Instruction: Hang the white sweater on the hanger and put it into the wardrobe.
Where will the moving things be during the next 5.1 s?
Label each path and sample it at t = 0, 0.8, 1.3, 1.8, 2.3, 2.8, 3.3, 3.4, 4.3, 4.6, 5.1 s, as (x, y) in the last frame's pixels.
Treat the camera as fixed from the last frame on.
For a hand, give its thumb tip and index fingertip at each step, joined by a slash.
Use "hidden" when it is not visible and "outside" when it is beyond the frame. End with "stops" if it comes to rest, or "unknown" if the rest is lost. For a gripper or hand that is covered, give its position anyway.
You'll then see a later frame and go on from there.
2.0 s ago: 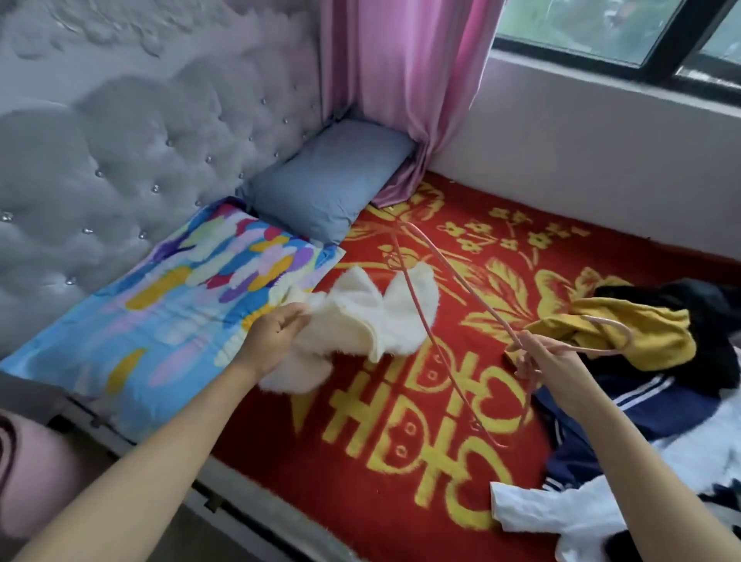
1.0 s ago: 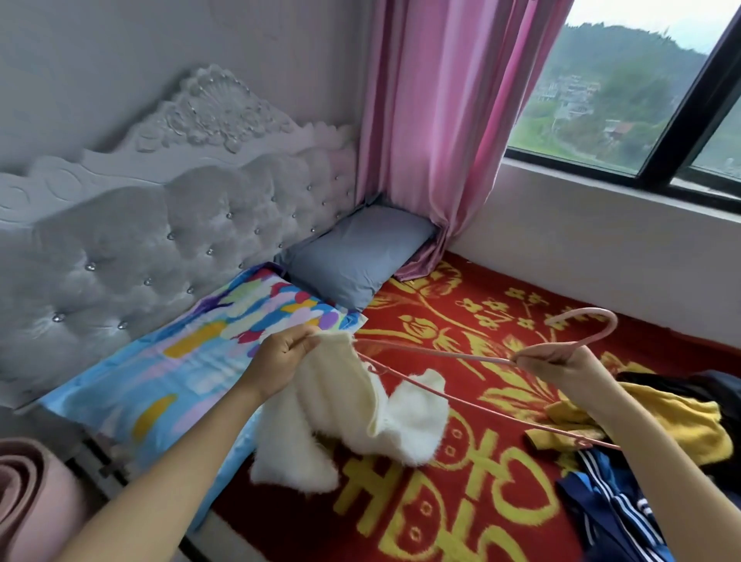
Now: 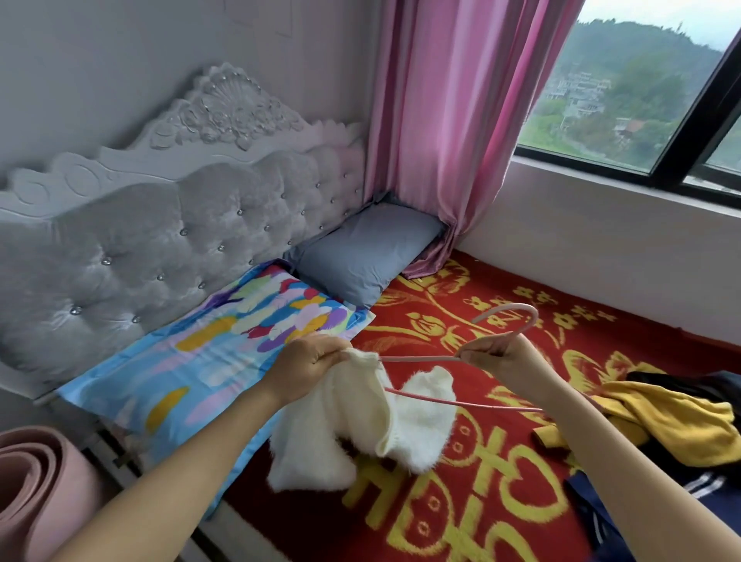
white fluffy sweater: (353, 417) (359, 425) (361, 392) (356, 396) (375, 418) (440, 427) (434, 381) (421, 382) outside hidden hidden
pink hanger: (446, 373) (475, 375) (448, 269) (426, 227) (349, 249) (495, 297) (529, 253) (532, 256) outside hidden hidden
left hand: (353, 346)/(355, 347) (434, 370)/(415, 363) (381, 264)/(379, 263) (347, 239)/(341, 240) (281, 269)/(289, 276) (404, 272)/(386, 265) (317, 247)/(304, 248) (292, 259)/(279, 255) unknown
right hand: (460, 354)/(449, 354) (460, 343)/(469, 360) (609, 321)/(597, 319) (485, 360)/(474, 347) (579, 400)/(600, 416) (525, 301)/(544, 318) (546, 277)/(544, 296) (534, 277)/(560, 310) (184, 438)/(274, 459) unknown

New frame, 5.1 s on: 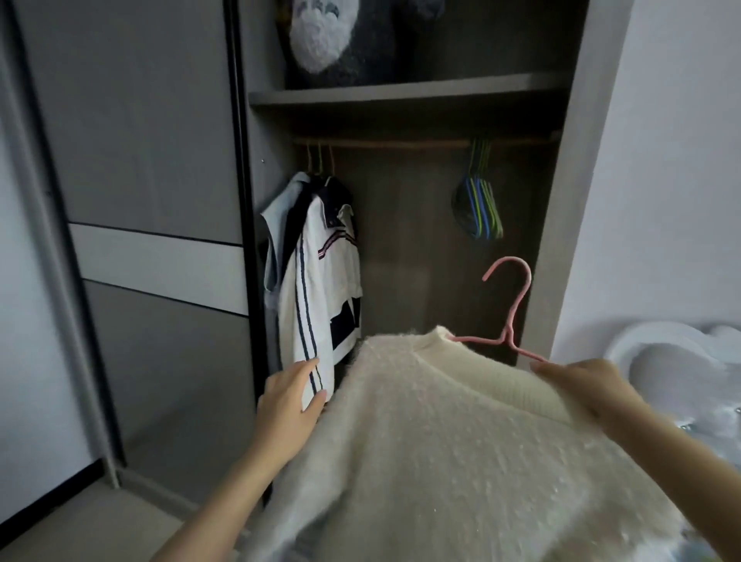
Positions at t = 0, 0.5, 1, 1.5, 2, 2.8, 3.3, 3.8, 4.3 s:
white fluffy sweater: (469, 463) (393, 309) (347, 230) (309, 219) (303, 229) (312, 242) (318, 250) stops
pink hanger: (506, 342) (385, 247) (360, 182) (327, 168) (324, 170) (327, 178) (330, 171) stops
left hand: (320, 386)/(312, 352) (283, 268)/(272, 240) (279, 204)/(255, 174) (271, 211)/(264, 186) (267, 211)/(259, 187) (266, 212)/(261, 191) (302, 210)/(297, 190) (346, 227)/(346, 209) (328, 229)/(329, 213)
right hand: (527, 365)/(550, 396) (395, 265)/(394, 274) (377, 193)/(377, 200) (344, 171)/(344, 175) (336, 166)/(341, 170) (341, 178)/(352, 180) (463, 194)/(475, 187) (479, 221)/(489, 215) (477, 207)/(483, 204)

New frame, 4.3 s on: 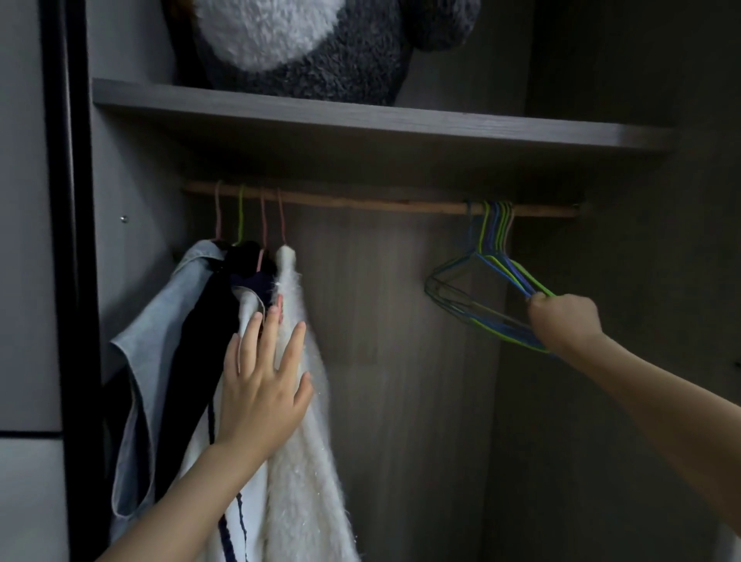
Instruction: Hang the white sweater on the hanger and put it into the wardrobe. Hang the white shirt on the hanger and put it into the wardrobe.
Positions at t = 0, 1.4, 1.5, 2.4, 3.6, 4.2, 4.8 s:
blue wire hanger: (475, 278) outside outside hidden outside stops
left hand: (303, 368)/(293, 329) outside outside unknown

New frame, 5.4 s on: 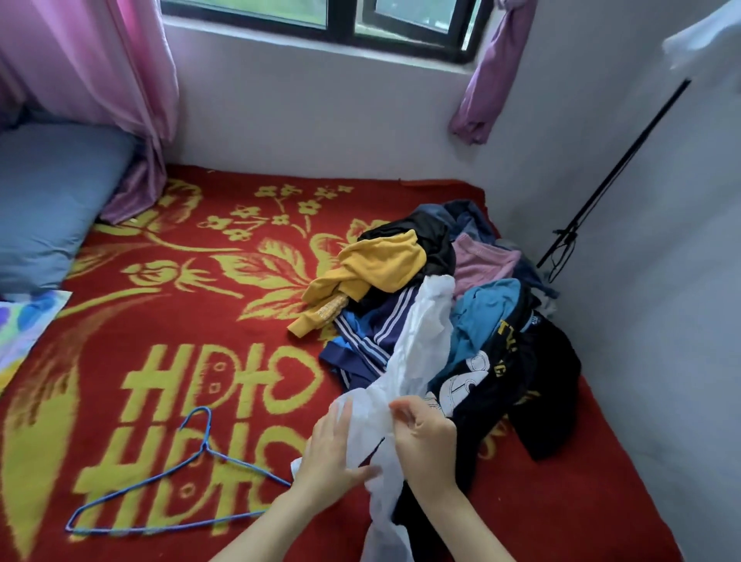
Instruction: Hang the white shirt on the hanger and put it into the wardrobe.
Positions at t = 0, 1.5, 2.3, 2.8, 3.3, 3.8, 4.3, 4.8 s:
white shirt: (394, 400) (34, 414) (87, 426) (140, 420) (189, 406) (197, 440) (198, 445) (222, 441)
left hand: (382, 461)/(344, 390) outside outside outside outside outside outside (27, 406)/(51, 394)
right hand: (395, 414)/(388, 407) outside outside/(49, 387) (99, 385)/(99, 405) (245, 315)/(231, 333) (194, 375)/(190, 307) (307, 352)/(295, 357) (214, 330)/(207, 355)

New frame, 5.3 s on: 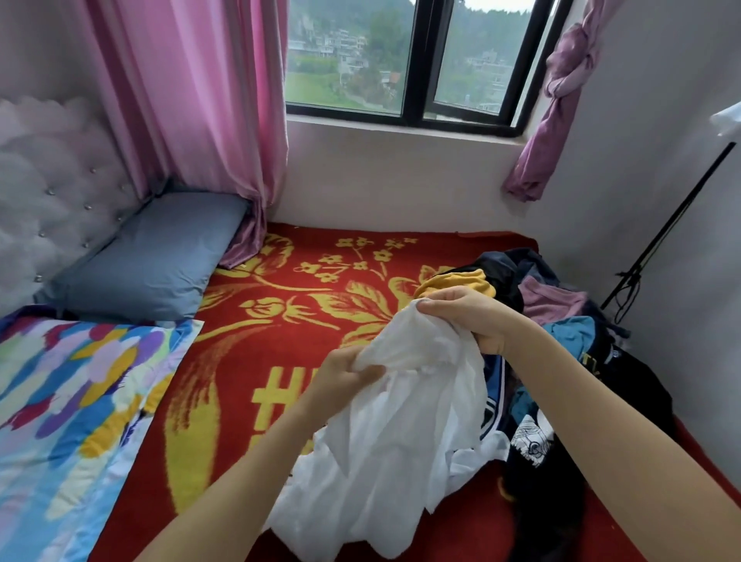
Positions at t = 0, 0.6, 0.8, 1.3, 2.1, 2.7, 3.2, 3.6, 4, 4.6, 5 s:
white shirt: (388, 435) (381, 440) (362, 457) (349, 445) (380, 457) (354, 451) (381, 457) (361, 459) (301, 434) (66, 279) (107, 386)
left hand: (391, 359)/(377, 378) (354, 327)/(364, 320) (368, 329)/(374, 320) (320, 303)/(321, 302) (406, 403)/(406, 391) (289, 363)/(281, 367) (314, 396)/(279, 401) (159, 428)/(159, 421) (99, 381)/(89, 395) outside outside
right hand: (412, 305)/(409, 316) (468, 369)/(458, 365) (442, 353)/(434, 346) (370, 393)/(391, 396) (408, 350)/(389, 326) (414, 377)/(397, 346) (462, 342)/(458, 342) (453, 342)/(438, 332) (372, 296)/(367, 306) (196, 108)/(184, 94) (266, 259)/(260, 262)

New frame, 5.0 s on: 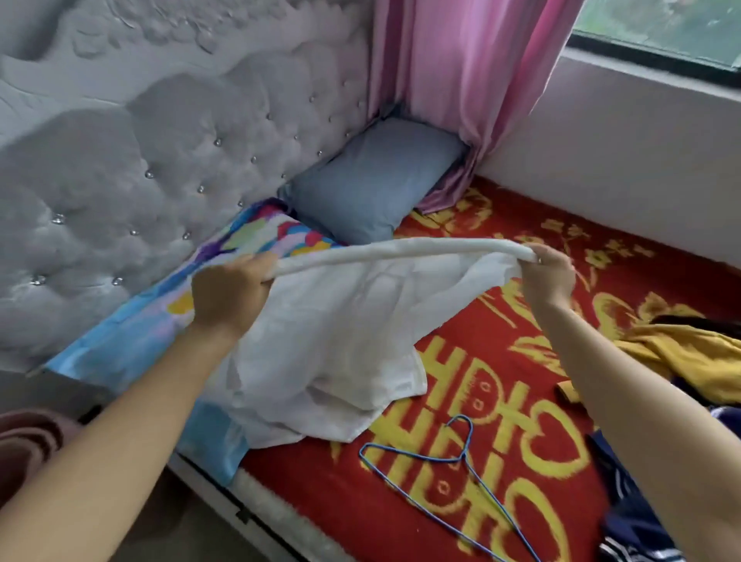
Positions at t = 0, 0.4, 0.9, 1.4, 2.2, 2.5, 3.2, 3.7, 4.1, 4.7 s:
blue wire hanger: (452, 487) (452, 487) (452, 487) (474, 471) (567, 472) (577, 470) (663, 302) (590, 129) (631, 56) (406, 117)
white shirt: (342, 336) (354, 367) (364, 374) (362, 376) (365, 403) (353, 405) (418, 348) (372, 315) (413, 312) (369, 290)
left hand: (266, 267)/(264, 269) (293, 402)/(286, 414) (309, 440)/(303, 458) (301, 443)/(300, 462) (369, 337)/(359, 348) (483, 323)/(458, 291) (594, 61)/(650, 43) (590, 4)/(536, 3) outside (326, 87)/(336, 64)
right hand: (520, 256)/(509, 256) (468, 404)/(480, 413) (470, 457)/(481, 456) (473, 491)/(469, 484) (453, 370)/(447, 375) (485, 300)/(487, 328) (650, 169)/(620, 205) outside (471, 290)/(491, 255) (605, 229)/(597, 237)

